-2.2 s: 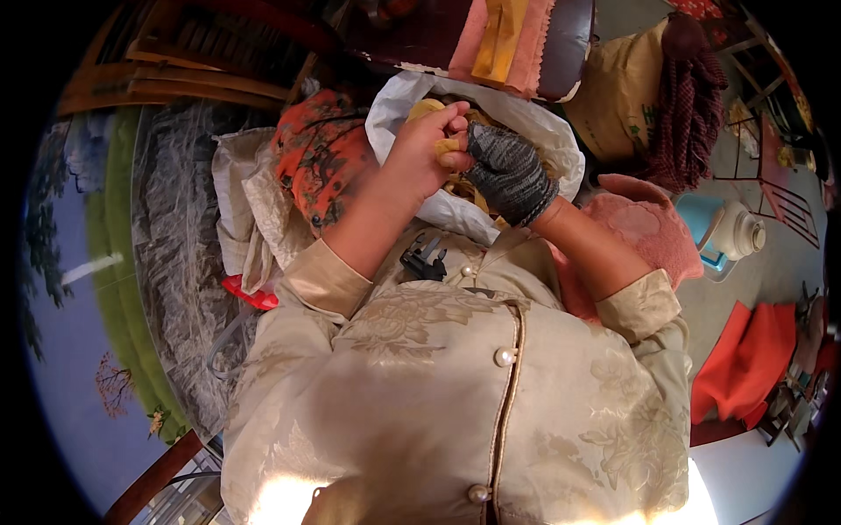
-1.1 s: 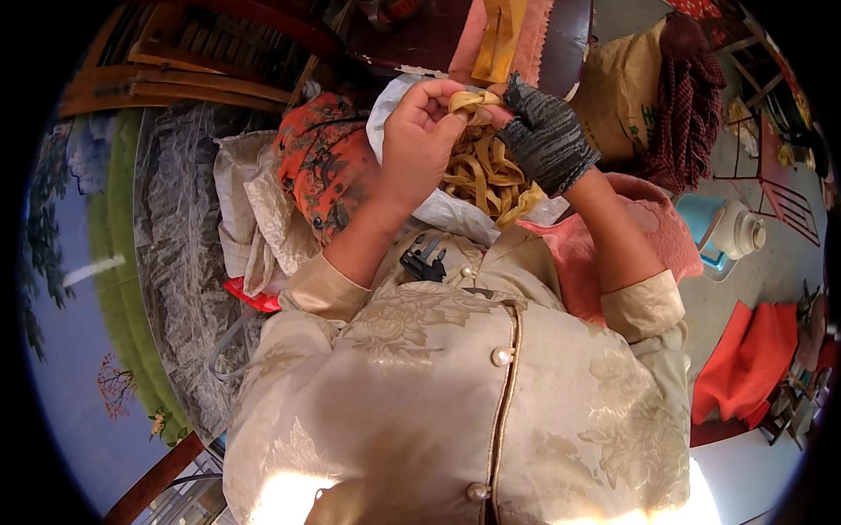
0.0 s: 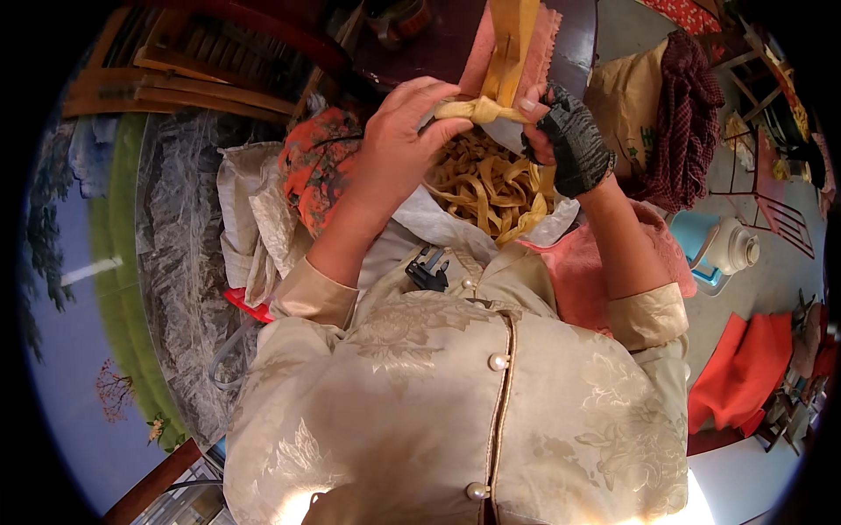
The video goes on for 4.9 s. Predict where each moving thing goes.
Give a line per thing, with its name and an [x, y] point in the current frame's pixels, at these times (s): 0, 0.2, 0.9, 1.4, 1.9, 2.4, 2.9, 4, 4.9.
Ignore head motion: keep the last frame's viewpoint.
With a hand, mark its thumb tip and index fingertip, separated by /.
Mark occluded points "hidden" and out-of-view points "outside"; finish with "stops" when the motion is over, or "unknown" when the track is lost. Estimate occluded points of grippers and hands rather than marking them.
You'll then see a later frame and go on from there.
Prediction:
long yellow tofu skin strip: [484, 112] [488, 146] [492, 81] [488, 88] [465, 135] [479, 146] [486, 123] [486, 157] [487, 78]
left hand: [457, 112]/[460, 97] [476, 144]/[484, 127] [472, 78]/[482, 76] [472, 88]/[466, 78] [462, 131]/[483, 130] [462, 131]/[483, 118] [481, 119]/[491, 110] [481, 156]/[493, 128] [443, 90]/[439, 67]
right hand: [523, 100]/[530, 110] [489, 126]/[500, 136] [510, 86]/[521, 95] [519, 86]/[532, 86] [473, 151]/[471, 140] [489, 125]/[479, 148] [497, 118]/[496, 113] [487, 138]/[498, 142] [514, 89]/[522, 96]

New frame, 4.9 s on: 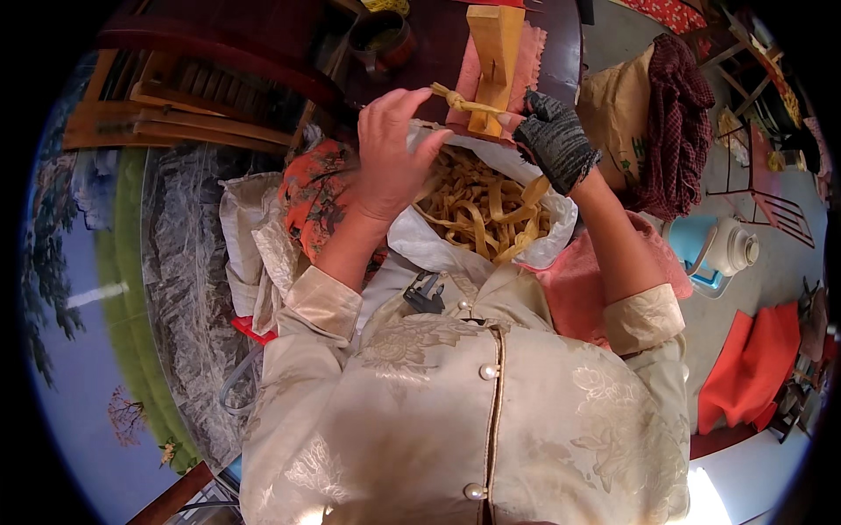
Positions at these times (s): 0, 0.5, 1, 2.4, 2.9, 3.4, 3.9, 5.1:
long yellow tofu skin strip: [473, 106] [484, 100] [487, 111] [457, 175] [440, 158] [434, 176] [451, 199] [462, 161]
left hand: [431, 122]/[425, 99] [464, 102]/[469, 96] [464, 104]/[465, 96] [440, 163]/[452, 142] [430, 155]/[440, 155] [450, 176]/[464, 172] [443, 179]/[458, 162] [457, 156]/[460, 150]
right hand: [500, 116]/[509, 122] [499, 103]/[514, 110] [502, 110]/[511, 108] [466, 172]/[468, 175] [457, 216]/[453, 201] [443, 196]/[451, 185] [458, 172]/[448, 187] [479, 179]/[469, 163]

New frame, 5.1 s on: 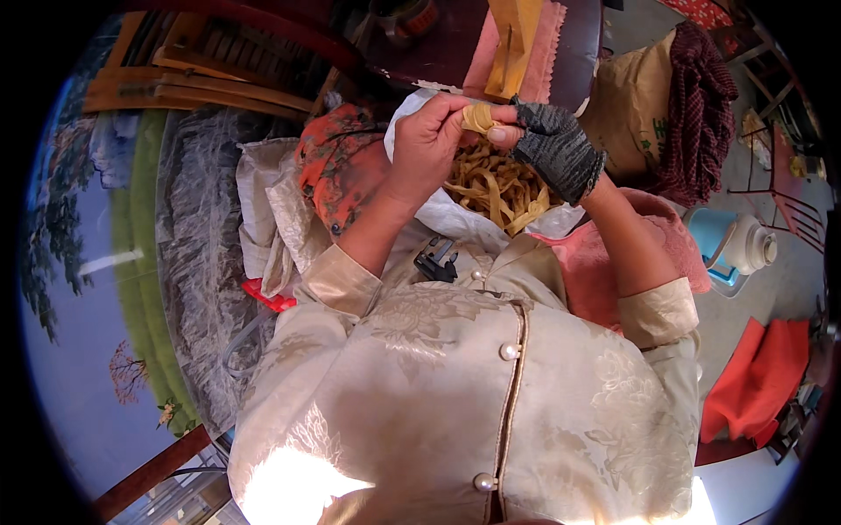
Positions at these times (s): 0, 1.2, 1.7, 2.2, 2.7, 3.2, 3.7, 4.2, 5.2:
long yellow tofu skin strip: [477, 118] [491, 103] [494, 114] [481, 113] [477, 134] [500, 74] [508, 75] [469, 131] [485, 137]
left hand: [473, 114]/[475, 109] [498, 111]/[489, 110] [485, 108]/[484, 111] [465, 114]/[457, 90] [460, 125]/[468, 114] [481, 70]/[489, 68] [488, 73]/[486, 73] [490, 146]/[514, 160] [480, 132]/[486, 115]
right hand: [493, 134]/[484, 121] [515, 99]/[506, 100] [512, 103]/[507, 106] [515, 104]/[517, 109] [475, 147]/[483, 148] [519, 80]/[533, 94] [523, 79]/[537, 79] [483, 149]/[480, 127] [493, 130]/[492, 129]

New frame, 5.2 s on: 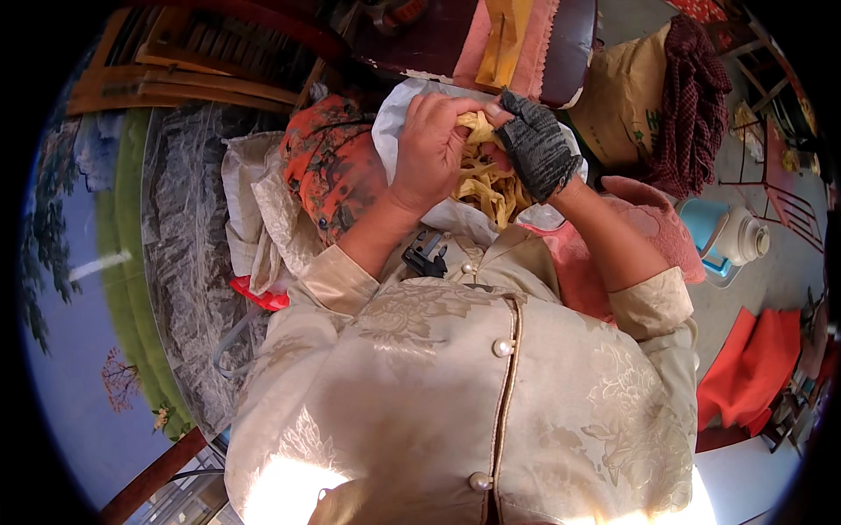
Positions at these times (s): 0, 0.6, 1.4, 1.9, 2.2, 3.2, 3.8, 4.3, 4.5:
long yellow tofu skin strip: [476, 127] [468, 117] [471, 103] [456, 126] [484, 63] [444, 110] [446, 113] [444, 132] [443, 115]
left hand: [470, 122]/[476, 105] [460, 99]/[469, 94] [450, 106]/[446, 73] [443, 118]/[447, 109] [464, 58]/[474, 58] [468, 136]/[478, 134] [464, 133]/[485, 141] [442, 118]/[458, 98] [441, 111]/[450, 99]
right hand: [483, 120]/[482, 119] [484, 119]/[473, 121] [508, 86]/[516, 100] [459, 138]/[473, 136] [502, 73]/[516, 86] [479, 121]/[485, 107] [456, 123]/[464, 122] [449, 117]/[441, 131] [448, 138]/[456, 120]

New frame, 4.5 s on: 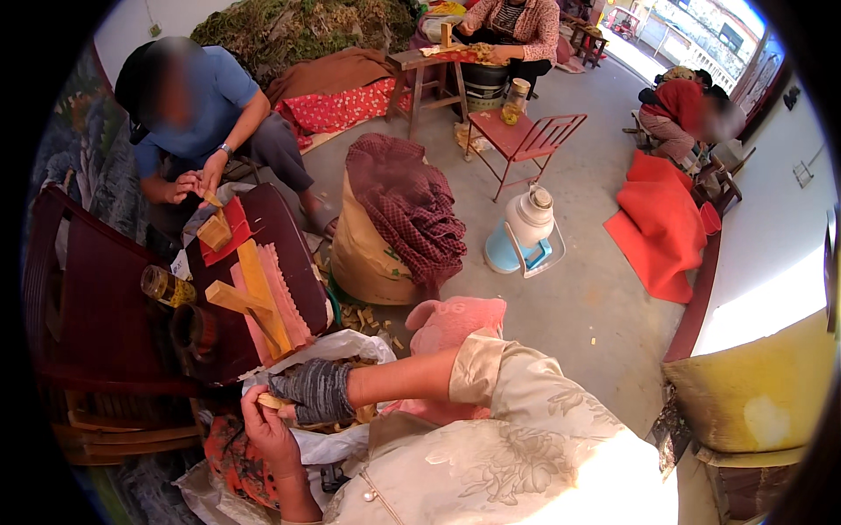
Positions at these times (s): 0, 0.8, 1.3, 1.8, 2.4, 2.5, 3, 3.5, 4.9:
long yellow tofu skin strip: [271, 400] [268, 375] [282, 368] [301, 393] [280, 374] [275, 361] [265, 325] [274, 345] [269, 409]
left hand: [267, 399]/[265, 389] [270, 391]/[267, 375] [268, 377]/[270, 373] [294, 392]/[284, 376] [275, 371]/[270, 378] [273, 362]/[275, 364] [254, 335]/[260, 330] [297, 377]/[277, 360] [180, 494]/[205, 483]
right hand: [283, 412]/[281, 396] [274, 390]/[276, 386] [279, 334]/[294, 348] [290, 383]/[300, 377] [289, 382]/[296, 371] [284, 357]/[295, 350] [274, 322]/[289, 317] [282, 346]/[288, 333] [298, 288]/[297, 301]

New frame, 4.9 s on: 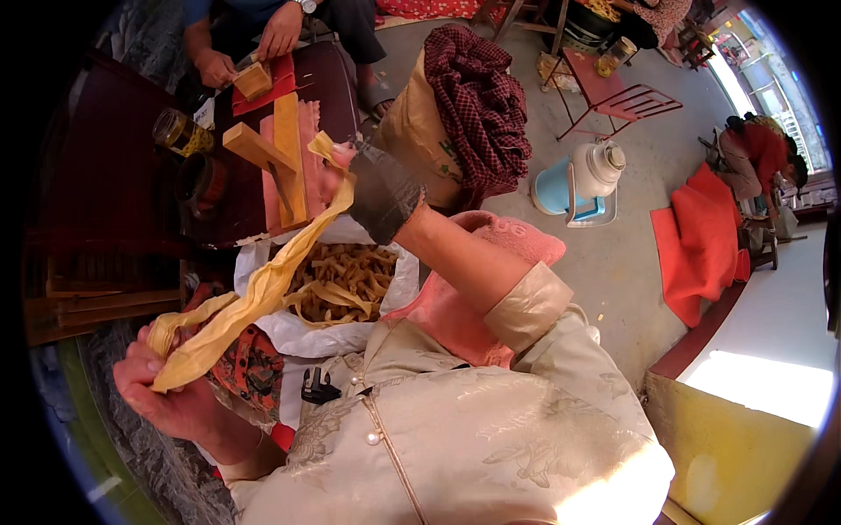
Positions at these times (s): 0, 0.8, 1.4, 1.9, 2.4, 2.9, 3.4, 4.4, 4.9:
long yellow tofu skin strip: [263, 289] [271, 309] [283, 271] [271, 293] [270, 270] [264, 259] [271, 259] [302, 270] [280, 208]
left hand: [132, 391]/[165, 375] [275, 281]/[312, 267] [302, 283]/[309, 268] [264, 290]/[262, 266] [265, 276]/[265, 264] [261, 276]/[264, 265] [248, 277]/[251, 275] [287, 276]/[284, 262] [275, 212]/[282, 208]
right hand: [338, 149]/[332, 165] [296, 310]/[293, 292] [282, 273]/[297, 268] [270, 290]/[277, 289] [275, 279]/[284, 269] [274, 274]/[270, 267] [281, 223]/[295, 233] [300, 284]/[311, 270] [296, 197]/[309, 195]

